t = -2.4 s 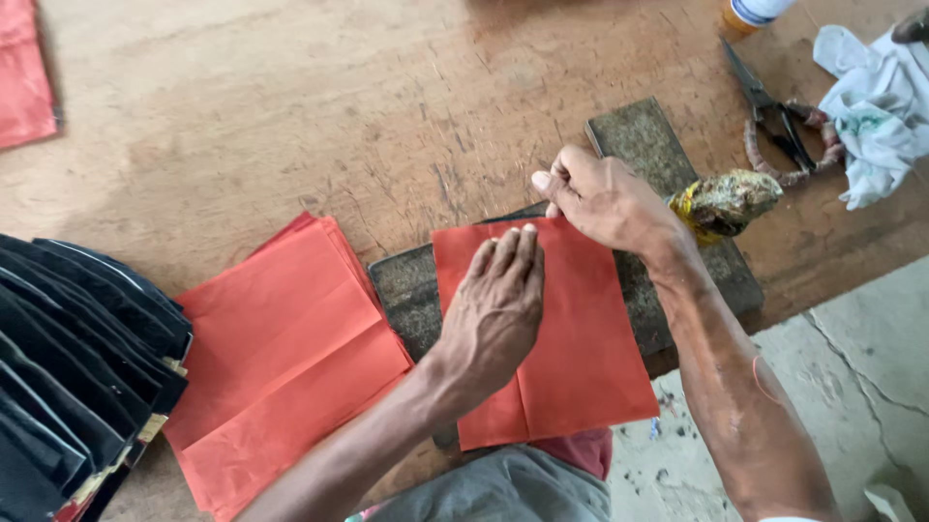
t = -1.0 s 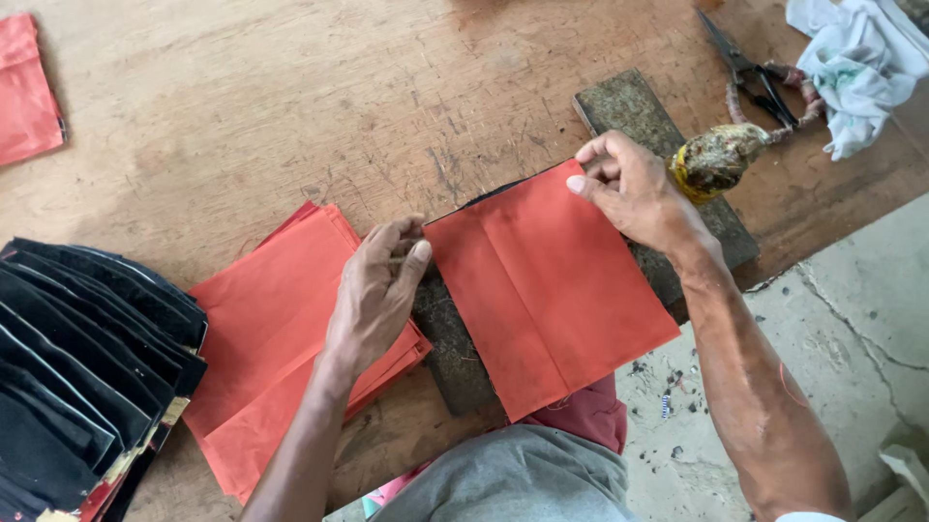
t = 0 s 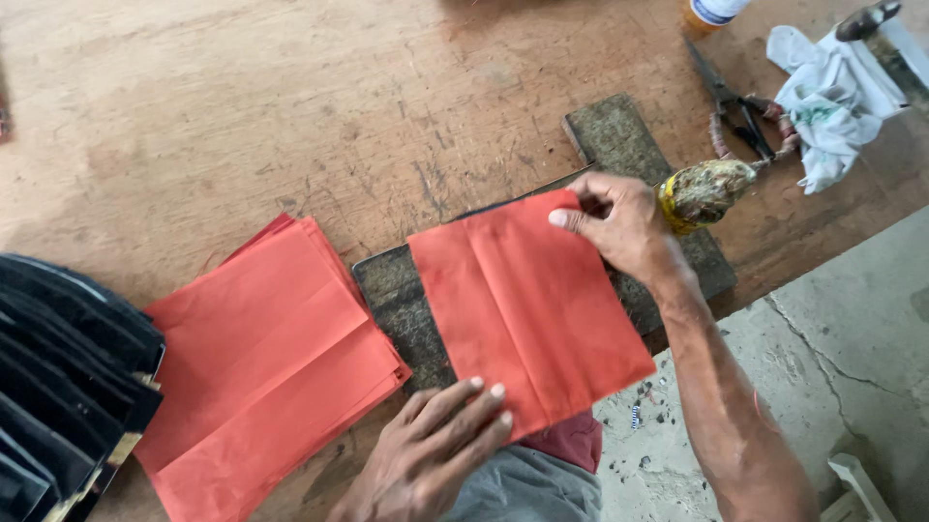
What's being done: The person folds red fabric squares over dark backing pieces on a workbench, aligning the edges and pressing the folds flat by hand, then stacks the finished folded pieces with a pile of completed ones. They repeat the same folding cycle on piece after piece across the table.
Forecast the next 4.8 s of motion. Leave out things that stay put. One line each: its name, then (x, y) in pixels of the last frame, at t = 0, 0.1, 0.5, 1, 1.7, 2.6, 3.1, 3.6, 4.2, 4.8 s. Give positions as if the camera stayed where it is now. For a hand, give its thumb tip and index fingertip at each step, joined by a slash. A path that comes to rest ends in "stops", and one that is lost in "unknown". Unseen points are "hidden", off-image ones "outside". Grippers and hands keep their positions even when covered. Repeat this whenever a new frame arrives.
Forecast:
red fabric square with dark backing: (528, 309) (529, 328) (528, 333) (521, 328) (523, 333) (545, 341) (536, 348) (533, 339) (525, 330) (477, 329)
left hand: (468, 456)/(503, 417) (472, 465)/(496, 429) (492, 450)/(507, 436) (489, 443)/(505, 436) (519, 300)/(533, 247) (612, 305)/(610, 244) (450, 447)/(459, 398) (439, 456)/(460, 399) (459, 432)/(472, 385) (401, 408)/(412, 386)
right hand: (554, 219)/(565, 209) (555, 225)/(564, 215) (547, 226)/(554, 218) (543, 225)/(553, 214) (544, 230)/(575, 198) (598, 190)/(591, 186) (656, 291)/(669, 292) (574, 232)/(582, 213) (576, 220)/(584, 216) (535, 229)/(546, 181)

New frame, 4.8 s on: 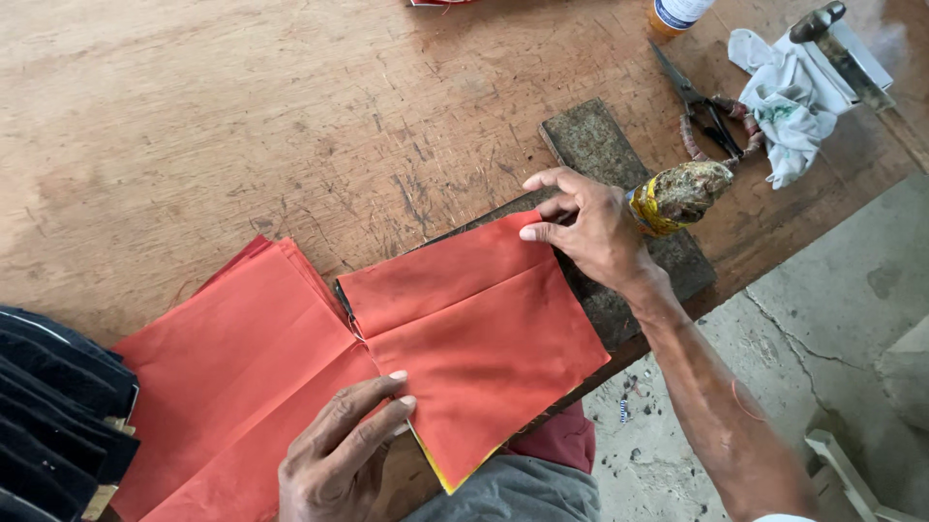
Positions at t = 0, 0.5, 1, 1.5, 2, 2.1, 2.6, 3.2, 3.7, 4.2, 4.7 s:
red fabric square with dark backing: (472, 336) (473, 320) (475, 304) (475, 303) (482, 307) (485, 307) (500, 302) (488, 305) (499, 339) (508, 353) (477, 339)
left hand: (398, 422)/(408, 400) (410, 414)/(419, 384) (407, 423)/(419, 384) (405, 428)/(416, 387) (518, 328)/(512, 274) (544, 310)/(533, 254) (550, 276)/(546, 226) (545, 252)/(543, 189) (448, 261)/(413, 249) (389, 366)/(367, 363) (501, 277)/(495, 223)
right hand: (524, 233)/(532, 185) (520, 208)/(531, 166) (518, 195)/(528, 165) (517, 194)/(528, 167) (519, 205)/(536, 171) (520, 205)/(538, 171) (537, 175)/(560, 149) (580, 326)/(574, 262) (668, 337)/(678, 286) (633, 348)/(638, 304) (588, 282)/(590, 240)

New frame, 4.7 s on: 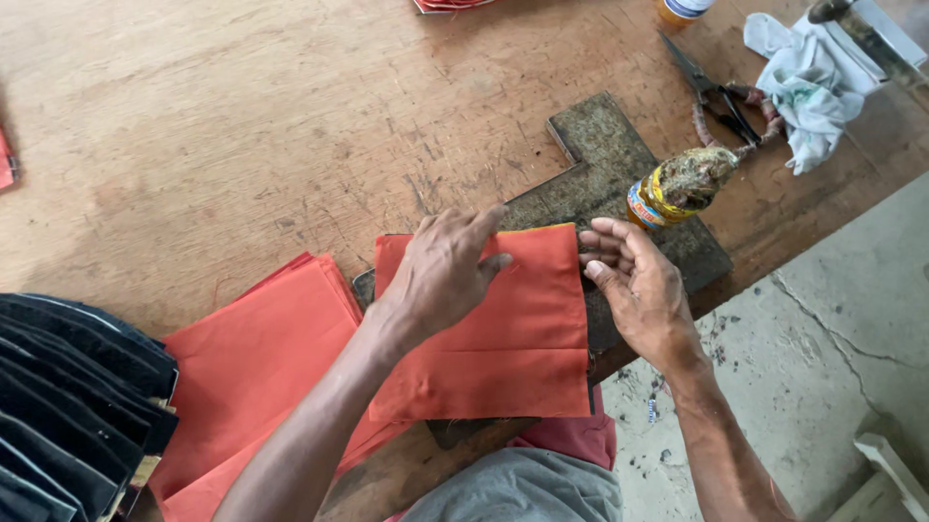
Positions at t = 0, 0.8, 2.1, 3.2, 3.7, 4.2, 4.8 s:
red fabric square with dark backing: (483, 323) (477, 319) (481, 298) (486, 292) (484, 296) (484, 300) (488, 304)
left hand: (504, 263)/(497, 210) (463, 385)/(489, 291) (386, 413)/(410, 384) (573, 302)/(554, 240) (401, 416)/(417, 370) (408, 420)/(424, 381) (530, 336)/(538, 279)
right hand: (593, 267)/(595, 226) (556, 234)/(555, 222) (545, 205)/(558, 181) stops

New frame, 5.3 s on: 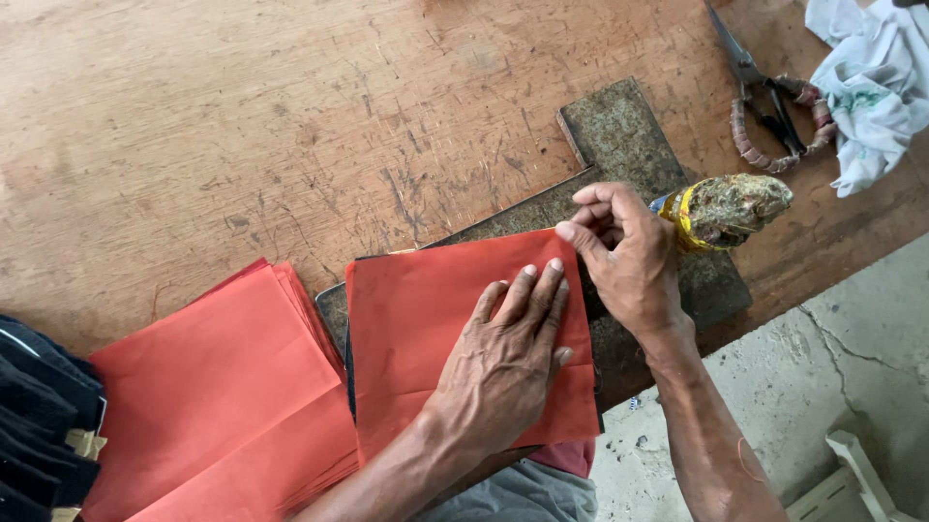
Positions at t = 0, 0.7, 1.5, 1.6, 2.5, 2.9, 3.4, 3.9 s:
red fabric square with dark backing: (472, 351) (457, 374) (444, 375) (443, 373) (440, 369) (441, 367) (440, 371) (440, 393)
left hand: (564, 353)/(556, 283) (596, 389)/(564, 296) (502, 381)/(420, 291) (499, 378)/(415, 289) (497, 375)/(426, 285) (496, 370)/(440, 285) (473, 357)/(453, 278) (350, 350)/(287, 276)
right hand: (564, 218)/(581, 197) (525, 248)/(514, 230) (453, 274)/(463, 264) (450, 273)/(461, 260) (447, 260)/(461, 254) (448, 254)/(463, 250) (459, 355)/(457, 284) (544, 356)/(568, 272)

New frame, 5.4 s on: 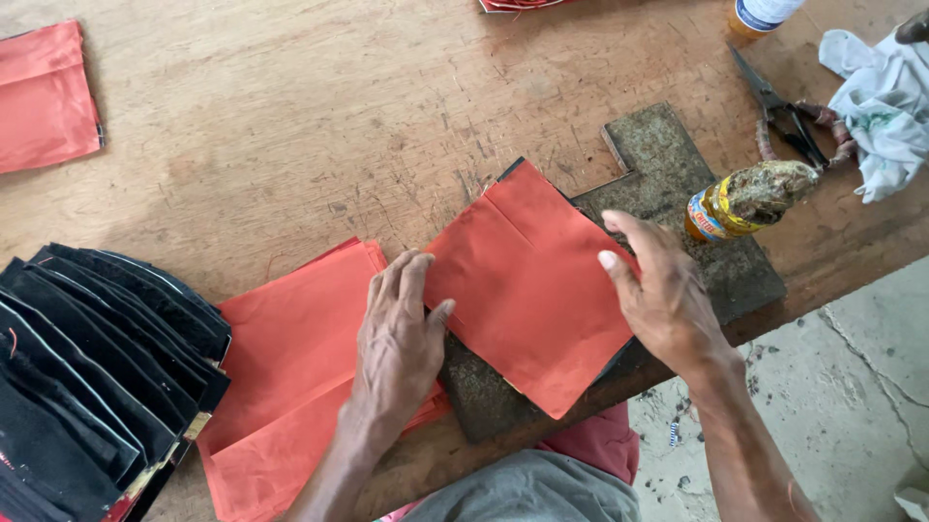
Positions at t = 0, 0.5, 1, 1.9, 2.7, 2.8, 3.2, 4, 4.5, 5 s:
red fabric square with dark backing: (537, 287) (544, 298) (530, 296) (551, 330) (537, 359) (537, 356) (539, 350) (547, 360) stops
left hand: (445, 305)/(425, 257) (443, 334)/(455, 284) (507, 259)/(504, 223) (541, 266)/(537, 215) (527, 478)/(539, 467) (538, 469)/(537, 449) (545, 477)/(537, 448) (540, 497)/(556, 486) (533, 500)/(547, 480) (533, 494)/(544, 478)
right hand: (606, 256)/(614, 216) (565, 204)/(539, 172) (595, 204)/(592, 182) (555, 257)/(559, 228) (559, 244)/(563, 232) (559, 242)/(564, 227) (562, 235)/(568, 213) stops

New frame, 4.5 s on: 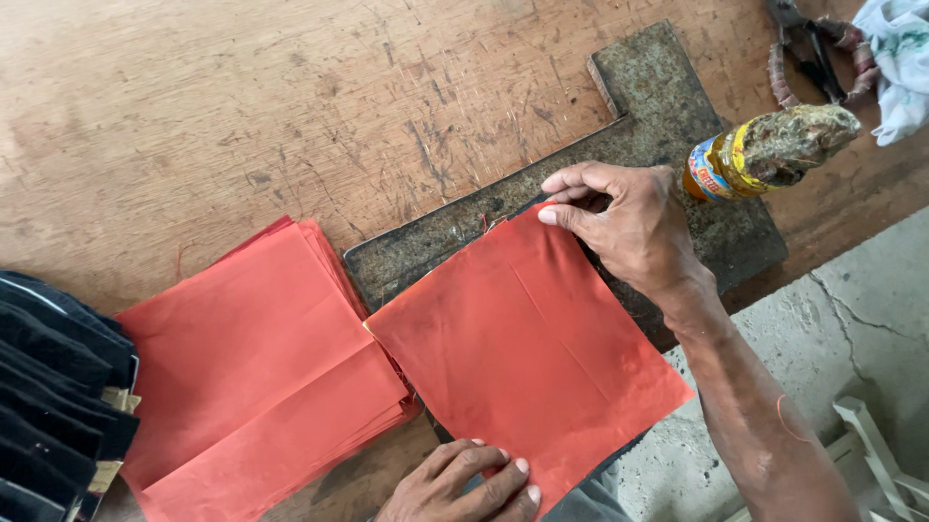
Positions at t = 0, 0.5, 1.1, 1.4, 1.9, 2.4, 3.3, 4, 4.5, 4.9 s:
red fabric square with dark backing: (528, 358) (529, 358) (532, 356) (537, 349) (549, 326) (575, 342) (561, 337) (566, 328) (574, 323) (579, 322)
left hand: (517, 506)/(532, 489) (516, 500)/(529, 487) (506, 500)/(532, 456) (558, 486)/(563, 350) (559, 289)/(553, 209) (540, 288)/(502, 209) (511, 448)/(545, 401) (528, 454)/(547, 395) (547, 326)/(582, 257) (570, 330)/(595, 244)
right hand: (544, 213)/(550, 185) (544, 211)/(551, 185) (543, 214)/(553, 182) (541, 210)/(558, 162) (549, 173)/(558, 162) (603, 278)/(605, 221) (574, 243)/(583, 233) (572, 236)/(587, 229) (584, 226)/(628, 208) (602, 320)/(619, 254)

